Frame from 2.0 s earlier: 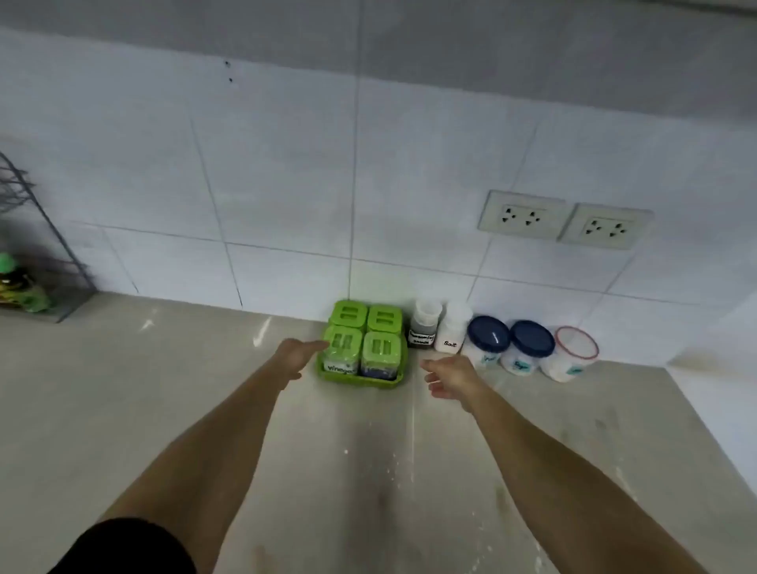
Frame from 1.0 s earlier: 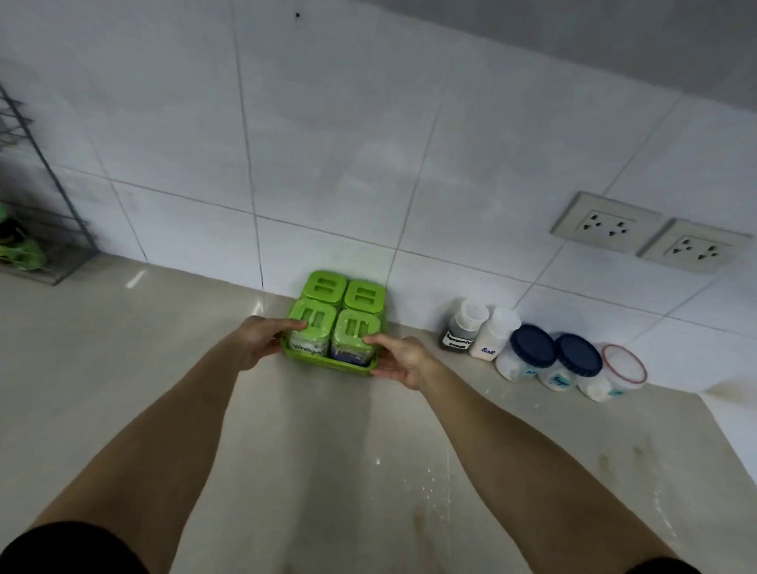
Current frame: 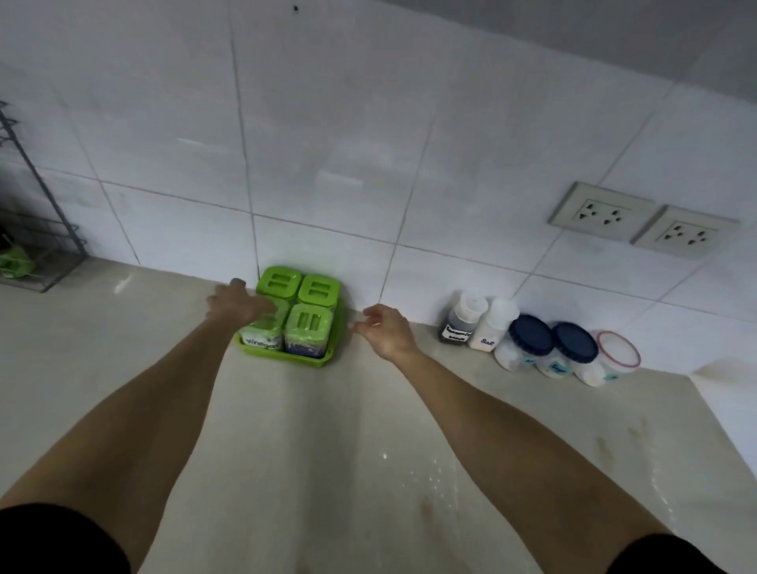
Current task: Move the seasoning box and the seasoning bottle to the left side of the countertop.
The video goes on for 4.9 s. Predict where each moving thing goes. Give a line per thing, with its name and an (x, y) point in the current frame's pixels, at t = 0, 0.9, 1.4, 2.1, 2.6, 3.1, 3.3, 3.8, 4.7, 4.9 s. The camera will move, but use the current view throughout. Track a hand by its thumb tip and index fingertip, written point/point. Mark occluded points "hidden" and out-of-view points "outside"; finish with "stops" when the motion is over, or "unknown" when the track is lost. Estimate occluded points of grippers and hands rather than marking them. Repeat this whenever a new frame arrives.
dark seasoning bottle: (462, 320) (468, 328) (423, 358) (262, 353) (250, 355) (255, 352) stops
white salt bottle: (493, 325) (491, 330) (478, 361) (318, 367) (302, 366) (304, 359) stops
blue-lidded seasoning jar: (524, 342) (524, 342) (524, 342) (524, 342) (524, 342) (524, 342) (524, 342) (533, 347) (521, 350) (513, 357)
blue-lidded seasoning jar: (568, 349) (568, 349) (568, 349) (568, 349) (568, 349) (568, 349) (568, 349) (563, 349) (555, 356) (556, 369)
left hand: (274, 309)/(240, 288) (472, 318)/(476, 294) (430, 358)/(437, 329) (259, 351)/(279, 318) (239, 348)/(264, 318) (360, 335)/(366, 317) (448, 353)/(445, 332) (551, 368)/(530, 330) (541, 369)/(521, 326) (532, 381)/(509, 327)
right hand: (348, 324)/(361, 321) (500, 332)/(499, 301) (487, 358)/(479, 325) (316, 362)/(318, 329) (301, 367)/(306, 328) (428, 377)/(435, 336) (517, 385)/(518, 350) (588, 375)/(591, 342) (565, 368)/(577, 336) (567, 387)/(577, 350)

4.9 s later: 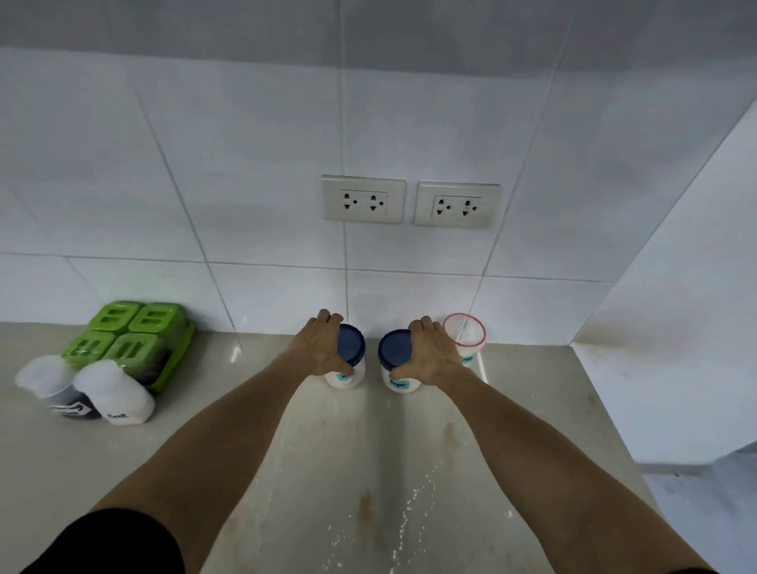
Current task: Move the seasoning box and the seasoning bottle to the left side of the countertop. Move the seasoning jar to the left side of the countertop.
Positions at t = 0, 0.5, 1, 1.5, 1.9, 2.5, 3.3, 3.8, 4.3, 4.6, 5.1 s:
blue-lidded seasoning jar: (347, 354) (164, 422) (12, 450) (20, 451) (10, 448) stops
blue-lidded seasoning jar: (399, 359) (243, 410) (96, 446) (78, 449) stops
clear jar with red-rimmed lid: (464, 336) (464, 336) (464, 336) (464, 336) (464, 336) (464, 336) (456, 340) (386, 374) (141, 513) (29, 552) outside
left hand: (349, 375)/(335, 324) (162, 454)/(163, 383) outside/(21, 407) outside/(27, 410) outside/(11, 423) (280, 436)/(281, 403) (296, 423)/(288, 388) (280, 439)/(272, 402) outside/(6, 541) outside outside
right hand: (388, 376)/(409, 336) (220, 443)/(251, 378) (50, 486)/(106, 416) (40, 483)/(90, 418) (76, 448)/(132, 407) (374, 394)/(393, 371) (437, 337)/(468, 317) (360, 377)/(396, 346) (78, 557)/(124, 476) outside outside

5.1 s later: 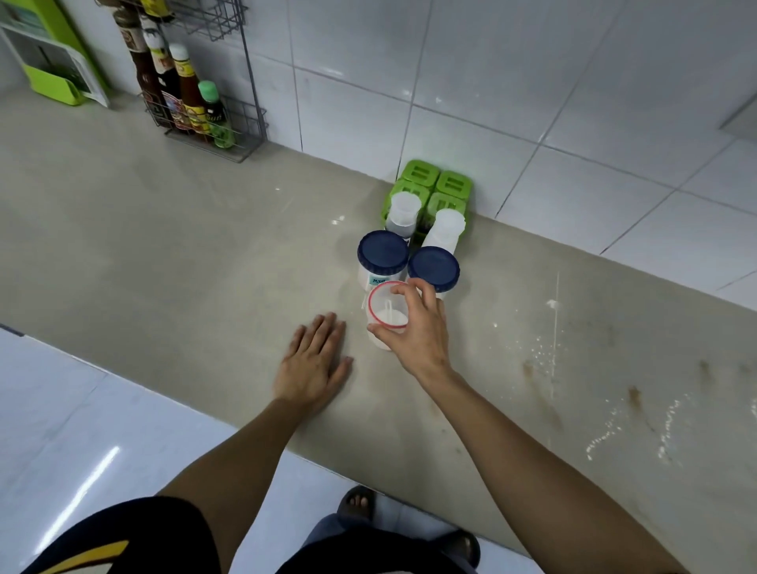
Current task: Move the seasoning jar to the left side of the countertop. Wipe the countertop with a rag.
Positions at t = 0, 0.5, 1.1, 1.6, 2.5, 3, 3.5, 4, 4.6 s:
dark blue folded rag: hidden hidden hidden outside outside outside outside (592, 484) (559, 468)
left hand: (348, 355)/(340, 317) (348, 355)/(339, 319) (355, 356)/(350, 329) (501, 408)/(503, 399) outside outside (737, 477)/(719, 472) (521, 400)/(523, 385) (371, 394)/(364, 356)
right hand: (368, 328)/(392, 292) (369, 319)/(397, 292) (393, 331)/(416, 289) (551, 413)/(552, 403) outside outside outside (536, 475)/(543, 484) (506, 442)/(514, 404)

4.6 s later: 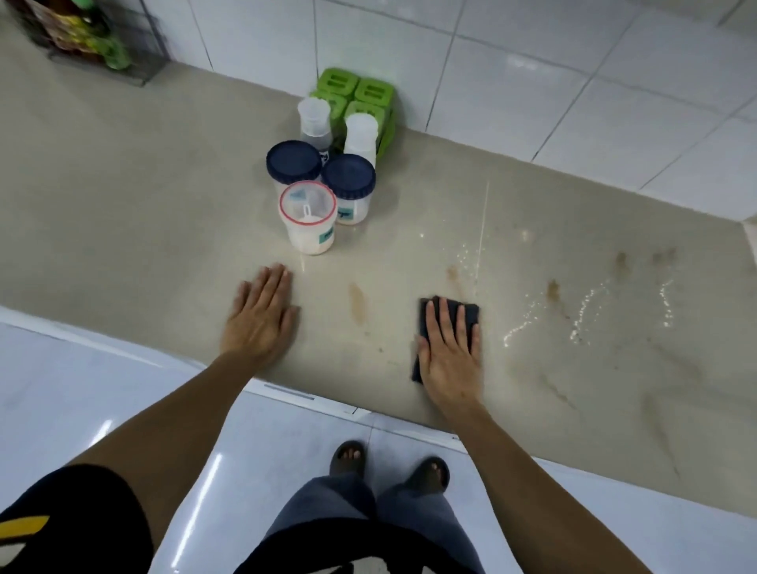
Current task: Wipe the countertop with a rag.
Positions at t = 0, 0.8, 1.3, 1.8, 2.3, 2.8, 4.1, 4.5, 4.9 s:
dark blue folded rag: (447, 336) (409, 310) (360, 349) (338, 348) (412, 311) (497, 330) (431, 231) (491, 284) (425, 288)
left hand: (292, 305)/(285, 272) (290, 306)/(282, 273) (288, 306)/(282, 272) (288, 307)/(282, 273) (288, 306)/(282, 272) (374, 286)/(367, 250) stops
right hand: (426, 337)/(436, 304) (405, 318)/(404, 285) (366, 360)/(364, 322) (330, 356)/(333, 315) (393, 309)/(405, 277) (476, 337)/(485, 306) (407, 242)/(410, 215) (474, 292)/(479, 262) (409, 312)/(408, 278)

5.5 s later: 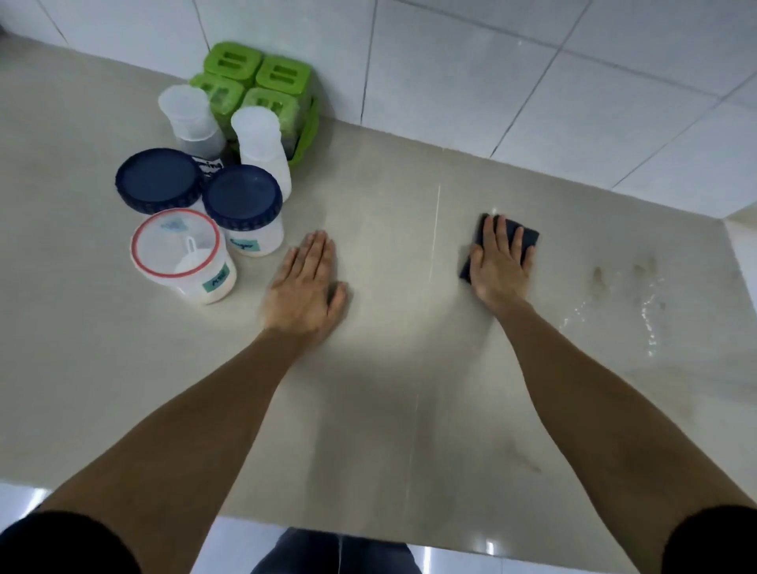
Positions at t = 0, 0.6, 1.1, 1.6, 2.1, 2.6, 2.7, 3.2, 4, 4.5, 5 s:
dark blue folded rag: (498, 250) (388, 253) (383, 231) (511, 218) (346, 202) (453, 220) (413, 240) (445, 425) (640, 408) (655, 401) (561, 388)
left hand: (342, 281)/(326, 237) (345, 281)/(327, 236) (344, 280)/(328, 235) (344, 281)/(327, 237) (345, 282)/(328, 237) (344, 283)/(328, 238) (343, 284)/(327, 239) (402, 365)/(389, 312) (476, 430)/(458, 374) (478, 429)/(449, 369) (477, 429)/(449, 370)
right hand: (477, 243)/(489, 215) (384, 263)/(376, 227) (364, 238)/(363, 203) (489, 212)/(501, 187) (332, 215)/(322, 181) (422, 223)/(432, 192) (390, 246)/(397, 210) (430, 445)/(434, 386) (603, 410)/(617, 367) (634, 408)/(633, 364) (560, 406)/(542, 357)

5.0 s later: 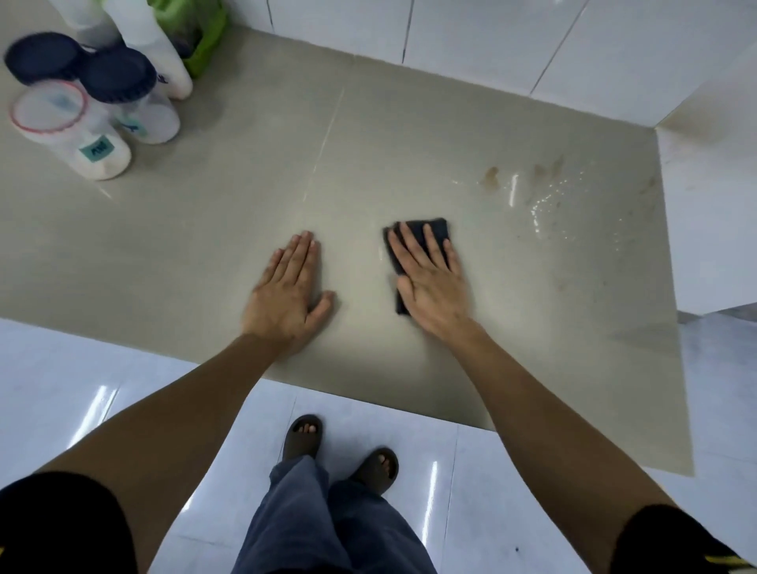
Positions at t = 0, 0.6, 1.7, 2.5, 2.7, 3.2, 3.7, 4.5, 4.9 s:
dark blue folded rag: (419, 263) (369, 256) (455, 277) (528, 260) (548, 206) (458, 161) (524, 173) (564, 155) (505, 112)
left hand: (328, 289)/(311, 240) (329, 289)/(311, 242) (316, 292)/(310, 243) (394, 208)/(386, 166) (396, 203)/(382, 165) (399, 202)/(383, 164) (397, 202)/(382, 163) (388, 166)/(369, 132) (390, 164)/(371, 131)
right hand: (413, 276)/(406, 236) (359, 277)/(352, 237) (433, 283)/(442, 243) (507, 265)/(517, 227) (528, 210)/(537, 177) (438, 174)/(438, 144) (502, 174)/(511, 143) (546, 157)/(555, 131) (485, 108)/(505, 89)

